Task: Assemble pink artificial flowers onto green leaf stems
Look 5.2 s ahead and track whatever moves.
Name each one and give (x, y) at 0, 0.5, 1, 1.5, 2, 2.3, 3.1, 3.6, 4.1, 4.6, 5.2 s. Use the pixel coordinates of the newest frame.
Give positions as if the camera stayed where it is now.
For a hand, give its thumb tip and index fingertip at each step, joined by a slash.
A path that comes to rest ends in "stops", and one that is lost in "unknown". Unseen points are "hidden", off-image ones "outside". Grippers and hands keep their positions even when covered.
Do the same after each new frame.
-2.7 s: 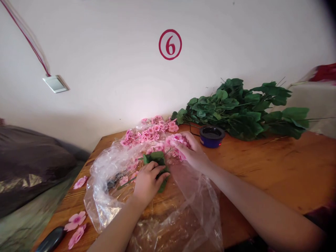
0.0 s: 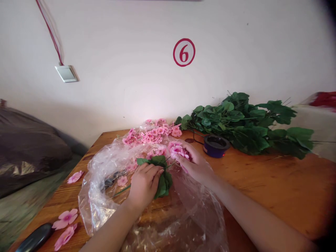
green leaf stem with pink blossoms: (159, 172) (158, 172) (158, 174) (157, 175) (157, 176) (157, 176) (159, 175) (159, 175) (161, 175) (162, 178) (160, 176)
pink artificial flower: (178, 150) (183, 160) (182, 164) (179, 165) (178, 167) (178, 165) (179, 160) (180, 158) (177, 157) (173, 152) (175, 153)
left hand: (161, 170)/(163, 173) (160, 171)/(162, 173) (160, 173)/(163, 176) (158, 174)/(163, 178) (157, 174)/(162, 179) (157, 174)/(162, 177) (159, 173)/(163, 176) (159, 172)/(163, 175) (157, 166)/(158, 170) (161, 170)/(157, 176) (157, 169)/(151, 173)
right hand: (177, 155)/(175, 148) (179, 166)/(174, 158) (180, 167)/(176, 165) (175, 169)/(174, 164) (175, 169)/(173, 166) (176, 168)/(175, 166) (178, 164)/(173, 155) (179, 163)/(174, 152) (182, 161)/(175, 154) (181, 161)/(174, 152) (179, 157)/(177, 151)

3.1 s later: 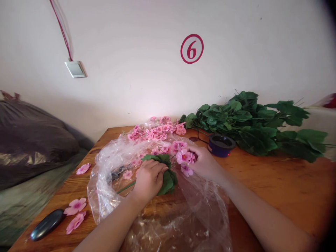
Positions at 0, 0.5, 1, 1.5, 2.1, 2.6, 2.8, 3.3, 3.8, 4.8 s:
pink artificial flower: (184, 157) (185, 155) (182, 153) (178, 149) (180, 149) (180, 145) (180, 145) (184, 144) (186, 144) (189, 143)
left hand: (163, 168)/(167, 171) (164, 167)/(167, 170) (162, 162)/(163, 165) (165, 166)/(161, 171) (161, 164)/(156, 168) (162, 165)/(156, 169) stops
right hand: (183, 160)/(178, 152) (184, 159)/(179, 148) (186, 157)/(180, 150) (186, 157)/(179, 149) (184, 154)/(183, 148) (191, 145)/(188, 144) (197, 143)/(195, 147) (207, 147)/(205, 147) (214, 148)/(211, 149) (209, 149)/(208, 150)

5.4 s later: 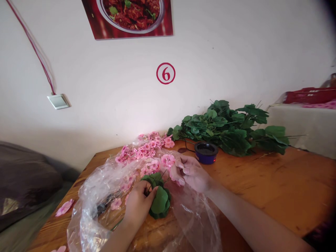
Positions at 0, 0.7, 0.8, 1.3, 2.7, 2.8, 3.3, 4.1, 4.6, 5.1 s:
green leaf stem with pink blossoms: (158, 194) (158, 194) (158, 194) (158, 193) (158, 193) (157, 193) (156, 195) (150, 193) (148, 193) (147, 194)
pink artificial flower: hidden hidden hidden hidden hidden hidden hidden (157, 180) (154, 187) (160, 187)
left hand: (154, 187)/(149, 194) (155, 188)/(149, 195) (155, 187)/(149, 195) (155, 188)/(149, 195) (155, 187)/(153, 188) (153, 185)/(152, 184) (157, 188)/(152, 175) (161, 208)/(163, 183) (161, 202)/(159, 189) (162, 207)/(161, 203)
right hand: (183, 171)/(183, 170) (183, 172)/(184, 171) (183, 173)/(184, 171) (182, 172)/(184, 171) (178, 172)/(182, 173) (178, 172)/(181, 173) (176, 175)/(179, 177) (163, 186)/(163, 164) (156, 185)/(153, 184) (155, 195)/(152, 180)

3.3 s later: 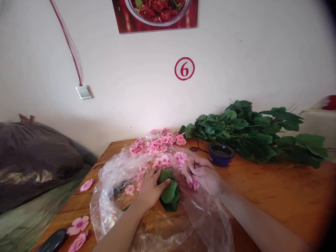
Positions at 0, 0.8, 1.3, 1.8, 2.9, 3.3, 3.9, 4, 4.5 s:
green leaf stem with pink blossoms: (168, 186) (164, 184) (162, 184) (161, 184) (165, 182) (167, 182) stops
pink artificial flower: hidden (173, 172) (169, 179) (175, 179) (204, 151) (227, 143) (215, 138) (215, 140) (213, 140)
left hand: (168, 181)/(163, 168) (173, 199)/(177, 177) (174, 193)/(172, 181) (176, 198)/(175, 194) (172, 194)/(174, 185) (169, 188)/(171, 183) (171, 187)/(173, 183) (170, 187)/(172, 180) (167, 182)/(165, 175)
right hand: (193, 171)/(195, 173) (179, 179)/(178, 159) (171, 177)/(167, 176) (171, 186)/(167, 172) (200, 148)/(201, 154) (224, 138)/(223, 142) (215, 140)/(217, 143) (215, 141)/(216, 144) (213, 141)/(214, 145)

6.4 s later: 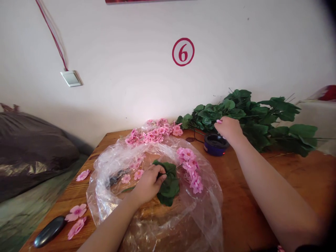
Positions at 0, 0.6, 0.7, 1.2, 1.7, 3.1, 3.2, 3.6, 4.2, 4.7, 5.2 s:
pink artificial flower: (219, 122) (219, 121) (220, 122) (175, 142) (170, 152) (171, 154) (171, 154) (171, 154) (172, 153) (170, 153) (169, 155)
right hand: (218, 124)/(219, 126) (218, 124)/(218, 127) (218, 124)/(218, 127) (174, 145)/(175, 146) (168, 156)/(171, 158) (167, 156)/(171, 159) (168, 156)/(171, 159) (167, 156)/(171, 159) (168, 155)/(169, 157) (167, 155)/(170, 159) (165, 157)/(168, 159)

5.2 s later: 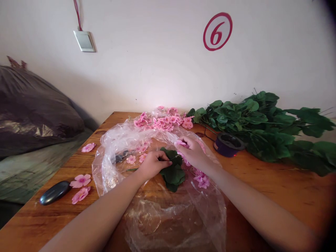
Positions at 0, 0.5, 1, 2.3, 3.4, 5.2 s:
green leaf stem with pink blossoms: (172, 168) (172, 167) (172, 167) (170, 169) (170, 170) (168, 152)
pink artificial flower: (182, 144) (184, 147) (184, 147) (180, 152) (180, 153) (170, 134)
left hand: (171, 163)/(168, 164) (172, 161)/(167, 163) (172, 161)/(167, 162) (171, 163)/(168, 165) (170, 163)/(167, 165) (157, 147)/(155, 148)
right hand: (177, 145)/(179, 148) (181, 157)/(177, 142) (182, 151)/(178, 151) (186, 156)/(175, 155) (185, 156)/(175, 155) (196, 126)/(193, 127)

